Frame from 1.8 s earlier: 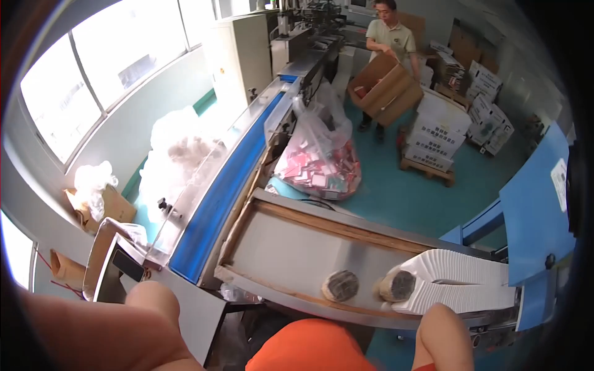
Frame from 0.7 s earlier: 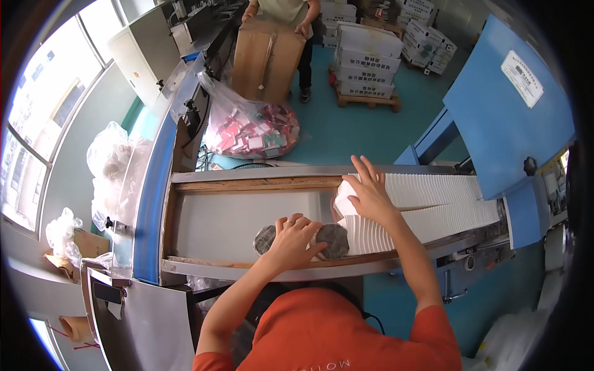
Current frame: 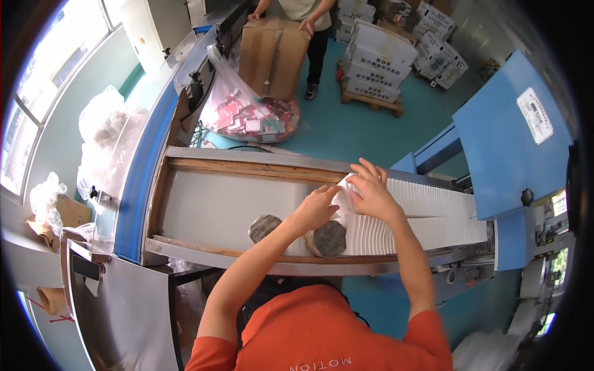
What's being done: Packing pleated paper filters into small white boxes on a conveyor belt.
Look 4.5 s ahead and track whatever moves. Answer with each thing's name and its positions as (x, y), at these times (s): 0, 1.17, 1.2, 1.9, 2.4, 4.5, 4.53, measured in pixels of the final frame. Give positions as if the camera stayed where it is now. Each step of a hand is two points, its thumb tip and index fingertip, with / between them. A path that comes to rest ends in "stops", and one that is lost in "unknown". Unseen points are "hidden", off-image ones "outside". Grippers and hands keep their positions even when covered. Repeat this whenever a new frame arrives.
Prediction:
round tape-wrapped weight: (265, 230) (265, 230) (265, 230) (324, 188) (328, 191) stops
long row of folded white papers: (408, 235) (408, 235) (408, 235) (408, 235) (384, 232) (130, 344) (135, 350)
left hand: (337, 209)/(339, 190) (332, 188)/(329, 180) (332, 188)/(329, 179) (322, 203)/(307, 177) (281, 221)/(270, 215) outside outside
right hand: (354, 193)/(352, 185) (342, 184)/(351, 189) (342, 183)/(351, 189) (345, 189)/(353, 190) (426, 232)/(431, 231) (130, 298)/(124, 269) (129, 305)/(122, 279)

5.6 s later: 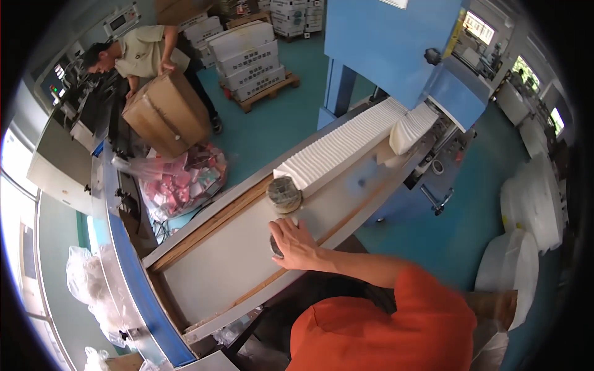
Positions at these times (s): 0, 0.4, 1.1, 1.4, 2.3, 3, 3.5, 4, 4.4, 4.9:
round tape-wrapped weight: (281, 243) (372, 161) (385, 157) stops
left hand: (244, 365)/(246, 358) (243, 346)/(241, 338) outside outside outside outside outside outside outside outside
right hand: (275, 252)/(274, 222) (369, 176)/(371, 144) outside outside outside/(215, 362) outside/(203, 367) (196, 370)/(201, 365) outside/(206, 368) (197, 367)/(203, 362) outside/(203, 367)

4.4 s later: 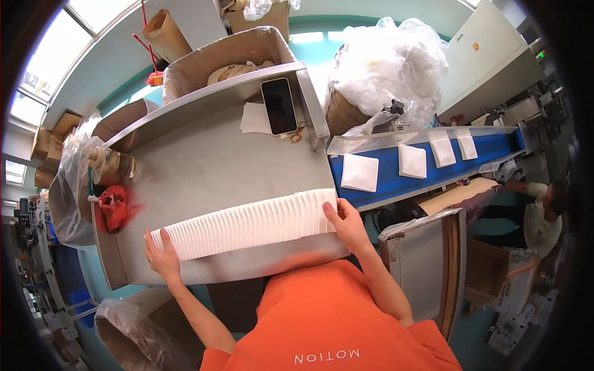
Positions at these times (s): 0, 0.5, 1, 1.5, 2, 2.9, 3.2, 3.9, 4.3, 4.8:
long row of folded white papers: (245, 226) (245, 225) (245, 224) (246, 224) (244, 223) (246, 220) (251, 215) (245, 218) (250, 217) (249, 222)
folded white paper square: hidden hidden (328, 208) (465, 152) (465, 152) (465, 152) (465, 152) (465, 152) hidden hidden
folded white paper square: hidden hidden hidden (330, 210) (446, 153) (446, 153) (446, 153) (446, 153) hidden hidden
folded white paper square: hidden hidden hidden hidden (334, 210) (419, 159) (419, 159) (419, 159) (419, 159) hidden
folded white paper square: hidden hidden hidden hidden hidden hidden (382, 184) (468, 150) stops
folded white paper square: hidden hidden hidden hidden hidden hidden hidden hidden (350, 189) (459, 145)
left hand: (161, 232)/(145, 230) (163, 232)/(147, 230) (166, 230)/(149, 228) (168, 229)/(151, 227) (170, 229)/(153, 227) (175, 226)/(158, 224) (175, 223)/(159, 220) (178, 223)/(161, 224) (183, 222)/(164, 220) (186, 222)/(166, 218)
right hand: (330, 202)/(328, 204) (323, 206)/(324, 205) (324, 209)/(323, 208) (327, 210)/(323, 211) (332, 208)/(326, 208) (316, 202)/(314, 200) (340, 199)/(336, 198) (305, 200)/(307, 199) (339, 199)/(334, 197) (334, 206)/(329, 204)

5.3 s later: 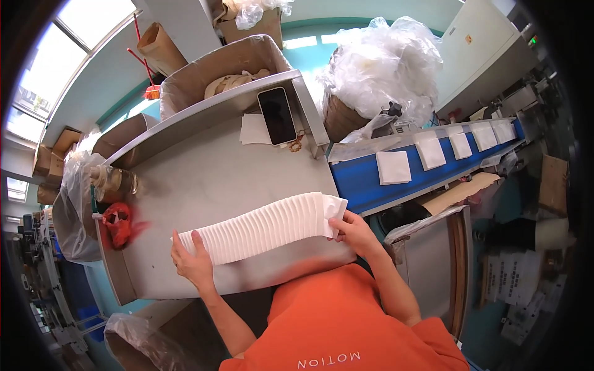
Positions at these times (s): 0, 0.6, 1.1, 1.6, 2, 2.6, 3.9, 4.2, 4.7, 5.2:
long row of folded white papers: (255, 231) (257, 231) (262, 230) (263, 228) (262, 228) (262, 227) (270, 224) (266, 222) (266, 222) (272, 220)
folded white paper square: (334, 214) (454, 147) (454, 147) (454, 147) (454, 147) (454, 147) hidden hidden hidden hidden
folded white paper square: hidden (339, 206) (426, 155) (426, 155) (426, 155) (426, 155) hidden hidden hidden hidden
folded white paper square: hidden hidden (333, 209) (357, 174) (387, 169) (387, 169) (387, 169) hidden hidden hidden
folded white paper square: hidden hidden hidden hidden (331, 215) (473, 141) (473, 141) (473, 141) hidden hidden
folded white paper square: hidden hidden hidden hidden hidden hidden hidden (336, 216) (381, 169) (381, 169)
left hand: (193, 235)/(172, 232) (198, 232)/(176, 229) (200, 230)/(179, 226) (205, 229)/(183, 223) (205, 228)/(182, 222) (207, 227)/(183, 221) (222, 226)/(196, 216) (219, 226)/(193, 217) (226, 227)/(198, 214) (228, 225)/(200, 213)
right hand: (335, 212)/(331, 209) (340, 207)/(334, 208) (330, 207)/(325, 213) (352, 196)/(346, 197) (333, 211)/(323, 211) (330, 207)/(322, 209) (334, 206)/(331, 205) (338, 217)/(329, 215) (327, 204)/(325, 202) (340, 198)/(337, 198)

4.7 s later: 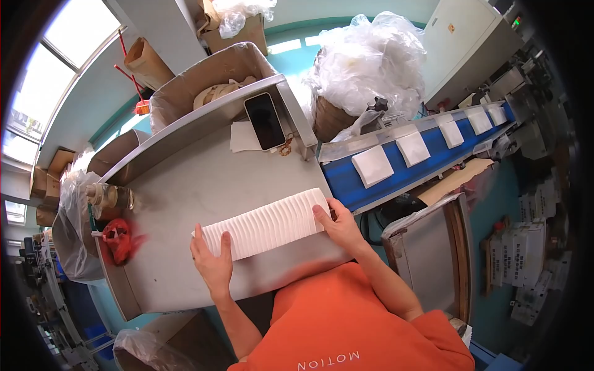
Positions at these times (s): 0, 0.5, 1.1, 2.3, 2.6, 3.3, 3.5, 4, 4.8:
long row of folded white papers: (263, 227) (268, 225) (262, 223) (264, 222) (263, 221) (271, 221) (273, 220) (269, 220) (274, 219)
folded white paper square: hidden hidden hidden hidden (330, 208) (384, 159) stops
folded white paper square: hidden hidden hidden hidden hidden (337, 191) (332, 190) (324, 201) (441, 133)
right hand: (321, 205)/(319, 203) (334, 197)/(331, 198) (319, 210)/(320, 200) (314, 201)/(313, 198) (333, 205)/(327, 206) (339, 202)/(334, 196) (337, 203)/(334, 199) (331, 204)/(324, 202) (320, 189)/(319, 191)

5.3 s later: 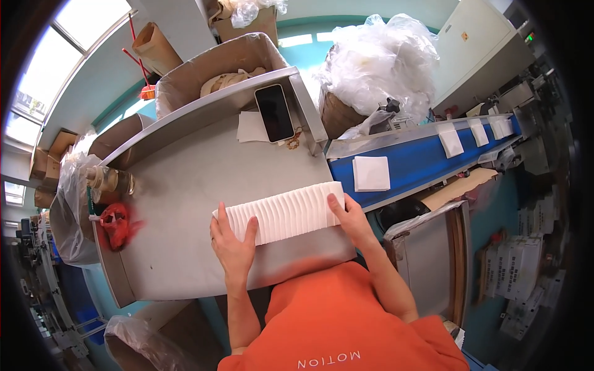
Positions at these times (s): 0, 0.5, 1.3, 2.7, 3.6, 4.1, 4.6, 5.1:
folded white paper square: hidden hidden hidden hidden (331, 215) (349, 177) (382, 164) (382, 164)
folded white paper square: hidden hidden hidden hidden hidden hidden (334, 210) (390, 163)
right hand: (333, 195)/(329, 197) (344, 192)/(338, 194) (331, 205)/(323, 204) (328, 209)/(324, 206) (332, 214)/(323, 214) (350, 190)/(341, 191) (332, 212)/(325, 210) (310, 210)/(305, 210)

